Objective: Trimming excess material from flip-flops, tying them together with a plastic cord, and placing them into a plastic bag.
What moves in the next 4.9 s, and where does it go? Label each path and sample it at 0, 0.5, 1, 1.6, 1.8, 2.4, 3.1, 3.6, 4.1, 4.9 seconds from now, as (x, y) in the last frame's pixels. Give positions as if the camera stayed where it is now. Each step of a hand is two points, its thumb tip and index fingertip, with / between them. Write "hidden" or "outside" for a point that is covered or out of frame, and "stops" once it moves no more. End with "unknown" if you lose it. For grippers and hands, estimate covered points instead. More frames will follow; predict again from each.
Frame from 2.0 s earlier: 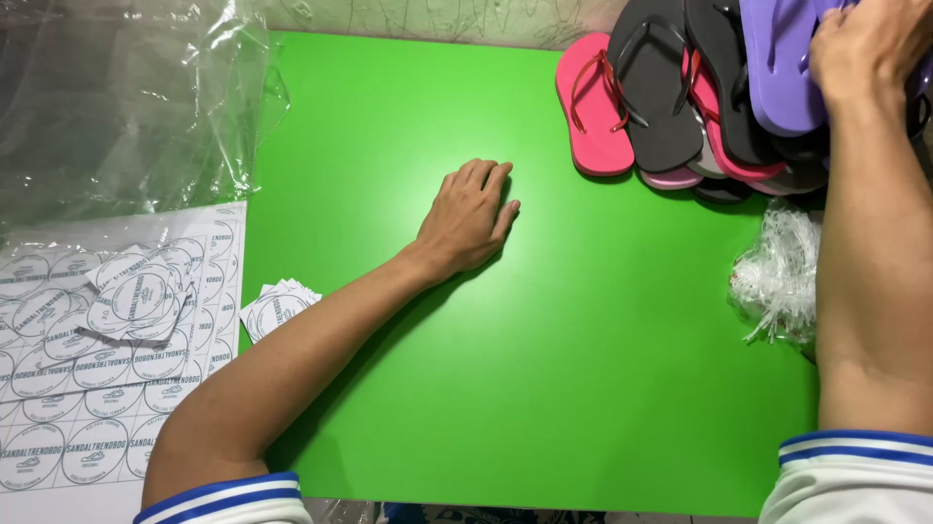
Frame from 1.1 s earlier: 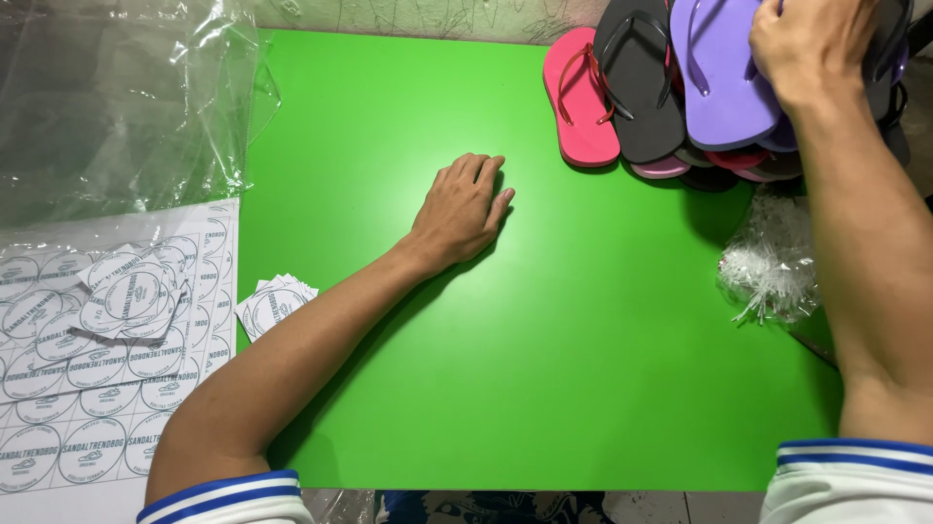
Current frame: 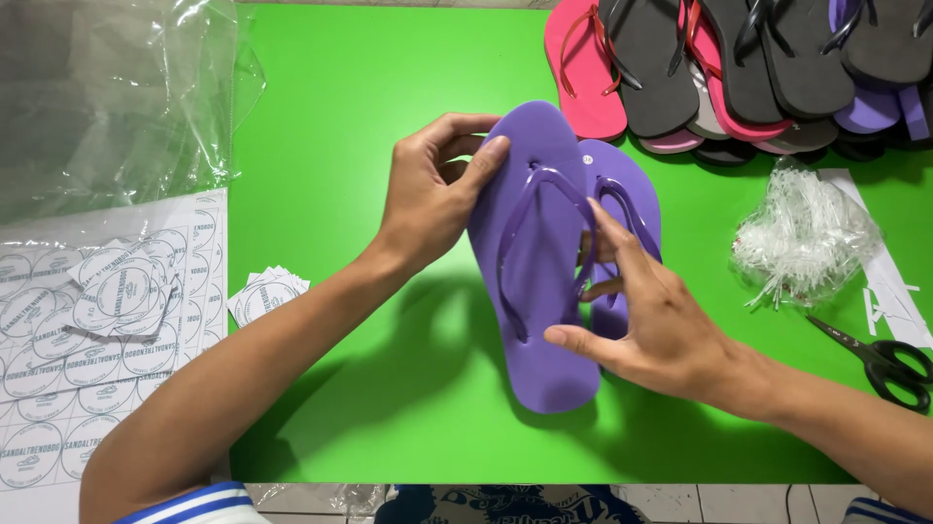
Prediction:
plain purple flip-flop: (535, 255) (575, 244) (590, 201) (543, 141) (558, 170) (568, 172) (526, 225) (541, 291) (546, 298) (555, 322)
left hand: (505, 142)/(505, 129) (522, 143)/(524, 115) (572, 305)/(559, 212) (528, 223)/(526, 183) (531, 240)/(527, 201) (499, 219)/(527, 237) (477, 184)/(489, 217) (506, 215)/(507, 254) (517, 235)/(514, 269) (533, 266)/(542, 274)
right hand: (554, 329)/(596, 200) (558, 286)/(628, 176) (573, 264)/(595, 205) (548, 353)/(588, 185) (555, 273)/(547, 229) (562, 280)/(553, 255) (543, 331)/(542, 303) (578, 307)/(569, 248) (569, 299)/(595, 212) (608, 224)/(621, 182)

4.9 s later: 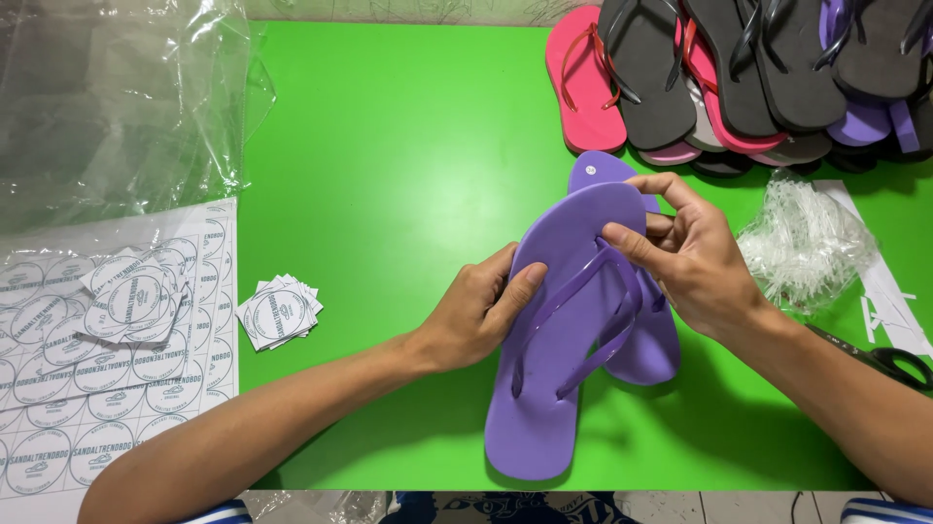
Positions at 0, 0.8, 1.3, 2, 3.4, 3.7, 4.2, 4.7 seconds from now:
plain purple flip-flop: (561, 327) (532, 319) (533, 335) (505, 310) (447, 276) stops
purple flip-flop with size sticker: (636, 274) (636, 274) (636, 274) (636, 274) (597, 246) (543, 233) (537, 243) (549, 246)
left hand: (541, 272)/(549, 281) (529, 240)/(538, 233) (536, 238)/(547, 217) (486, 188)/(494, 242) (445, 161)/(450, 134) (533, 244)/(542, 210) (515, 236)/(540, 220) (522, 250)/(539, 247)
right hand: (613, 233)/(625, 192) (570, 184)/(570, 178) (550, 158)/(560, 203) (542, 188)/(525, 167) (624, 200)/(618, 170) (591, 222)/(590, 174) (590, 283)/(555, 212) (631, 212)/(629, 137)

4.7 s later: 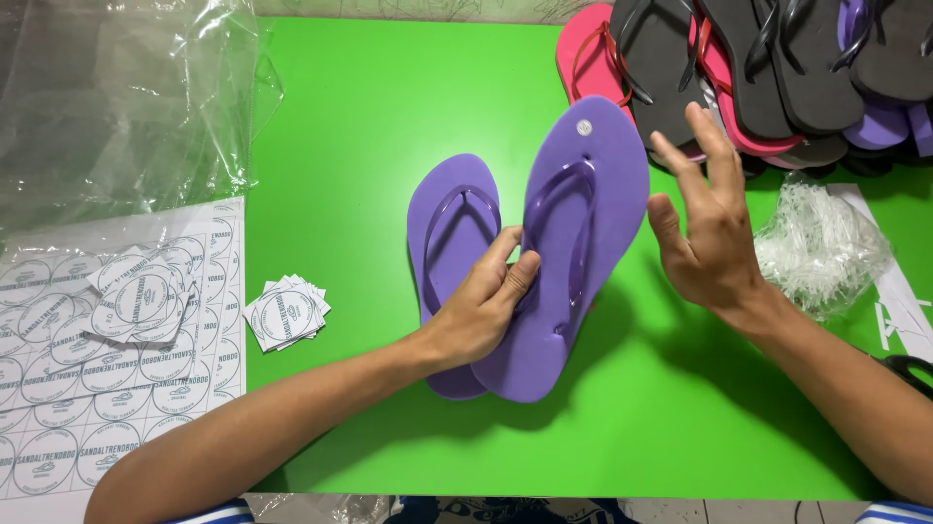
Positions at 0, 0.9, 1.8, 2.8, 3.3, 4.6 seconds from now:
purple flip-flop with size sticker: (563, 250) (586, 284) (584, 326) (604, 322) (617, 259) (553, 198)
left hand: (536, 255)/(552, 251) (565, 284)/(578, 279) (601, 233)/(593, 215) (610, 240)/(607, 203) (589, 293)/(620, 248) (522, 207)/(536, 200)
right hand: (649, 218)/(647, 140) (657, 178)/(626, 154) (616, 149)/(630, 214) (609, 154)/(614, 189) (664, 97)/(661, 140) (594, 361)/(567, 370)

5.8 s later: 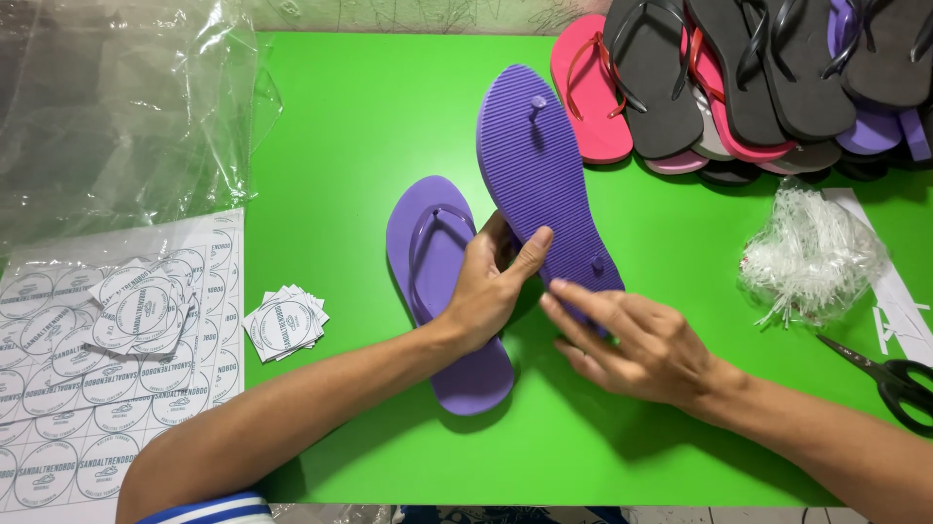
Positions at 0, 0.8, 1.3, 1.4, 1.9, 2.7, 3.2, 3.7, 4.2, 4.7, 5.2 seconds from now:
purple flip-flop with size sticker: (548, 201) (581, 231) (609, 259) (609, 261) (607, 275) (596, 304) (561, 310) (552, 318) (550, 336) (548, 352) (544, 352)
black-handled scissors: (885, 376) (885, 376) (885, 376) (885, 376) (885, 376) (885, 376) (885, 376) (893, 376) (880, 388) (718, 318) (600, 216)
left hand: (548, 233)/(546, 217) (550, 240)/(557, 249) (581, 285)/(602, 259) (584, 297)/(603, 269) (582, 289)/(581, 230) (589, 288)/(591, 206) (538, 275)/(532, 238) (544, 233)/(548, 219) (550, 244)/(536, 189) (564, 261)/(571, 230) (560, 260)/(565, 222)
right hand: (564, 338)/(547, 310) (591, 339)/(549, 274) (671, 161)/(641, 132) (639, 164)/(625, 140) (629, 177)/(611, 149) (573, 215)/(610, 161) (759, 191)/(760, 159) (901, 392)/(899, 361) (900, 415)/(881, 363) (734, 348)/(746, 287) (599, 249)/(617, 197)

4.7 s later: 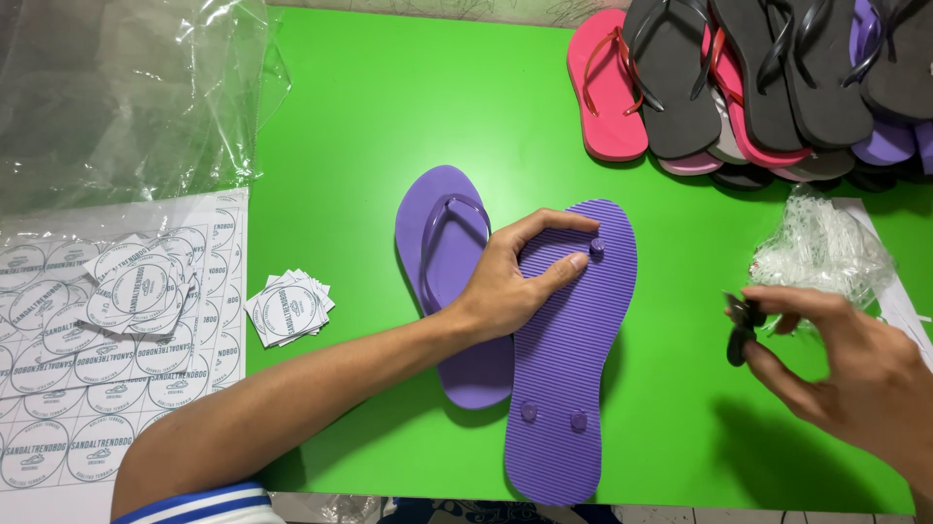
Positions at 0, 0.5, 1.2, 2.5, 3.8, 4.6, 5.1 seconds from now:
black-handled scissors: (742, 323) (636, 219) (658, 268) (658, 282) stops
left hand: (586, 258)/(595, 228) (583, 257)/(589, 219) (589, 259)/(593, 246) stops
right hand: (747, 354)/(765, 293) (618, 248)/(639, 196) (669, 283)/(662, 249) (670, 298)/(660, 263) (668, 302)/(661, 262) (673, 297)/(660, 269) (677, 291)/(661, 263)

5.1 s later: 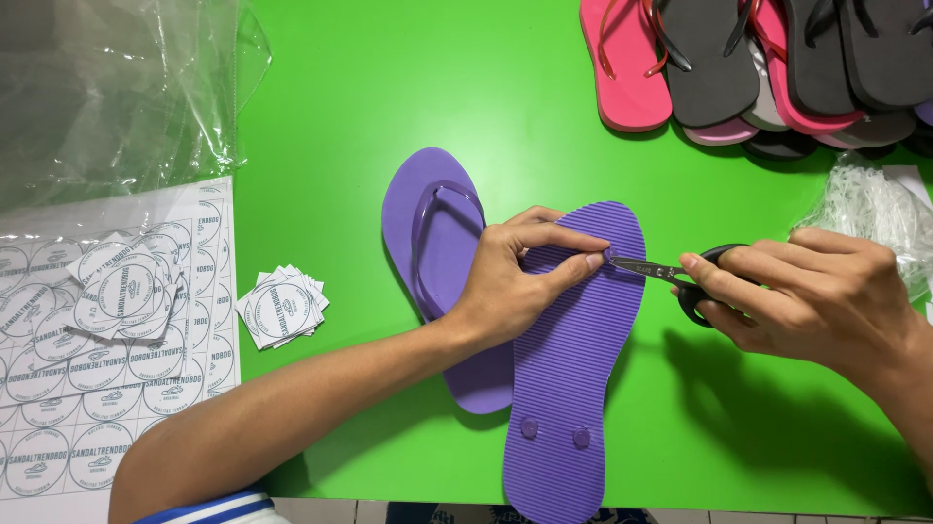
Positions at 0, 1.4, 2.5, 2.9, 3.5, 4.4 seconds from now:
purple flip-flop with size sticker: (569, 360) (566, 371) (569, 368) (577, 350) (680, 225) (703, 195)
black-handled scissors: (682, 278) (691, 295) (719, 249) (672, 254) (849, 165) (875, 176)
left hand: (600, 260)/(604, 242) (610, 278)/(611, 269) (600, 264)/(606, 258) (591, 239)/(580, 176) (621, 299)/(639, 264) (616, 288)/(628, 253)
right hand: (701, 291)/(683, 258) (709, 315)/(700, 279) (702, 290)/(725, 227) (647, 297)/(658, 249) (777, 189)/(821, 162) (796, 190)/(865, 165)

